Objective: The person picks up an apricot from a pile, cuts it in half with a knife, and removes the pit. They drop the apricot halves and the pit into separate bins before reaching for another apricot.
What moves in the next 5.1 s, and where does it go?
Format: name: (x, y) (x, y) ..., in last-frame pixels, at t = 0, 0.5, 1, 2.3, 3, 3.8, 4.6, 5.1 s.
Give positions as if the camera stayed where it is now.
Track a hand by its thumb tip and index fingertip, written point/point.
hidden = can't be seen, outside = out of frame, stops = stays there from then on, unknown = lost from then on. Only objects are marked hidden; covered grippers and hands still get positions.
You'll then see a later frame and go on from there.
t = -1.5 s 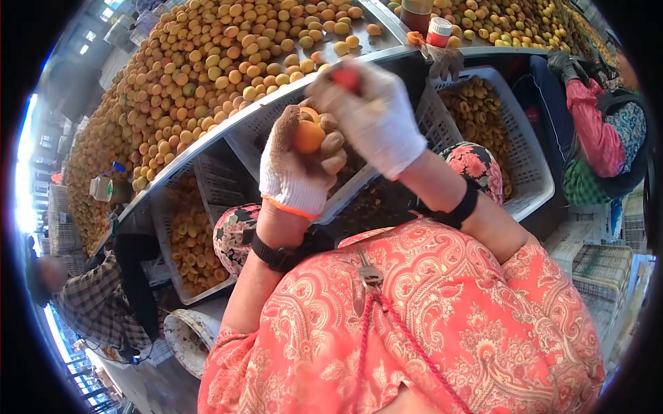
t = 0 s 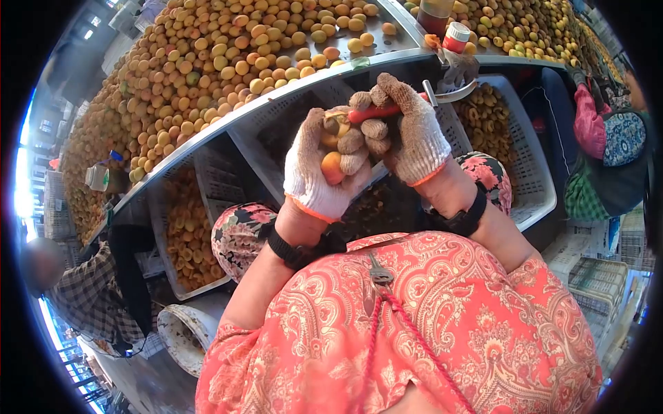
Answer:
red-handled curved knife: (414, 101) (369, 126) (386, 119) (360, 108) (406, 96) (410, 118) (485, 209) (549, 230)
orange apricot with red blush: (334, 140) (321, 127) (316, 126) hidden hidden hidden hidden hidden
yellow-orange apricot: hidden hidden hidden hidden hidden (355, 98) (481, 179) (591, 222)
green leaf: (360, 63) (360, 63) (360, 63) (360, 63) (367, 64) (393, 113) hidden hidden
left hand: (312, 110)/(345, 115) (297, 103)/(328, 107) (303, 123)/(324, 111) (164, 108)/(172, 99) (351, 63)/(349, 64) (351, 119)/(355, 72) (489, 216)/(472, 129) (591, 253)/(598, 172)
right hand: (388, 76)/(383, 99) (343, 123)/(335, 98) (332, 130)/(337, 117) (340, 129)/(343, 128) (392, 108)/(390, 118) (407, 143)/(400, 152) (485, 240)/(475, 233) (542, 258)/(528, 250)

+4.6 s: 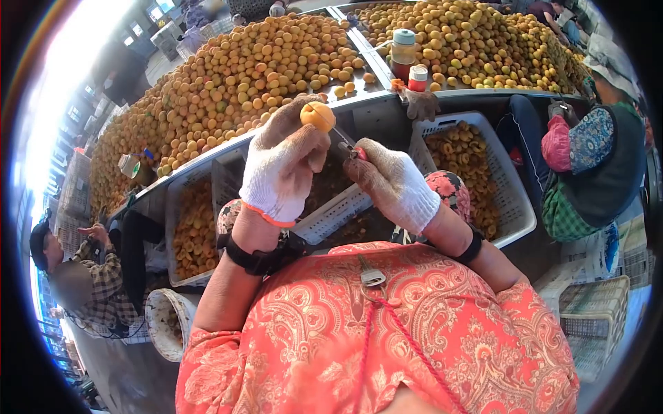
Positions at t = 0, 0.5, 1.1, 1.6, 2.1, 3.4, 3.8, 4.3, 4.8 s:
red-handled curved knife: (351, 149) (406, 157) (411, 180) (344, 182) (326, 163) (331, 116) (316, 123) (310, 147) (308, 122)
yellow-orange apricot: (318, 117) (380, 113) (384, 114) (287, 126) (283, 130) (293, 142) (303, 138) (299, 152) (296, 163)
left hand: (315, 126)/(320, 101) (381, 126)/(377, 88) (373, 118)/(399, 97) (247, 127)/(300, 106) (251, 122)/(297, 123) (284, 140)/(302, 126) (293, 139)/(310, 152) (306, 143)/(326, 162) (292, 163)/(303, 168)
right hand: (349, 164)/(357, 173) (400, 175)/(403, 183) (402, 206)/(403, 194) (333, 209)/(345, 197) (323, 182)/(336, 171) (309, 129)/(316, 135) (307, 147)/(316, 141) (315, 168)/(315, 148) (297, 139)/(299, 144)

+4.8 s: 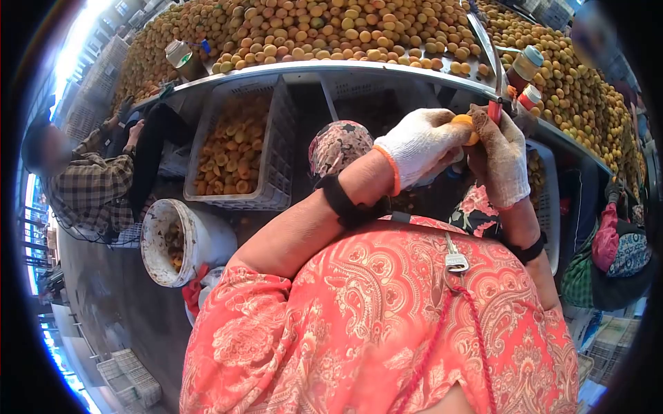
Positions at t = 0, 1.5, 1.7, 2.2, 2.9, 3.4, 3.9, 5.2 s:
red-handled curved knife: (497, 98) (501, 128) (507, 129) (512, 124) (508, 130) (502, 125) (490, 126) (483, 120)
yellow apricot: hidden hidden hidden (504, 86) (512, 87) (508, 89) (493, 98) (481, 101)
left hand: (472, 129)/(469, 139) (464, 66)/(455, 61) (466, 70)/(459, 68) (507, 95)/(506, 81) (519, 90)/(514, 77) (509, 81)/(514, 81) (490, 83)/(494, 83) (470, 79)/(480, 94)
right hand: (479, 107)/(470, 111) (495, 132)/(492, 135) (501, 131)/(498, 134) (511, 129)/(508, 138) (507, 134)/(501, 146) (501, 127)/(488, 126) (488, 130)/(485, 129) (482, 124)/(482, 123)

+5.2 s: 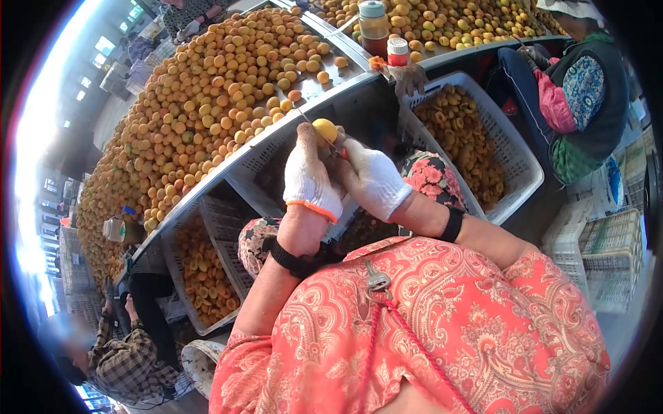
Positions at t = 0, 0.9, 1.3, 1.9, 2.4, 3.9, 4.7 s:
red-handled curved knife: (338, 150) (326, 128) (334, 114) (299, 136) (299, 164) (341, 120) (375, 100)
yellow apricot: (324, 131) (332, 146) (336, 154) hidden hidden (329, 170) (324, 172)
left hand: (296, 125)/(321, 123) (316, 137)/(329, 137) (319, 138)/(334, 140) (284, 142)/(325, 135) (318, 149)/(338, 173) (316, 152)/(341, 160) (322, 166)/(333, 146)
right hand: (337, 159)/(341, 151) (313, 142)/(330, 138) (323, 127)/(336, 134) (291, 156)/(306, 144) (308, 178)/(314, 160) (328, 136)/(331, 139) (346, 113)/(343, 117)

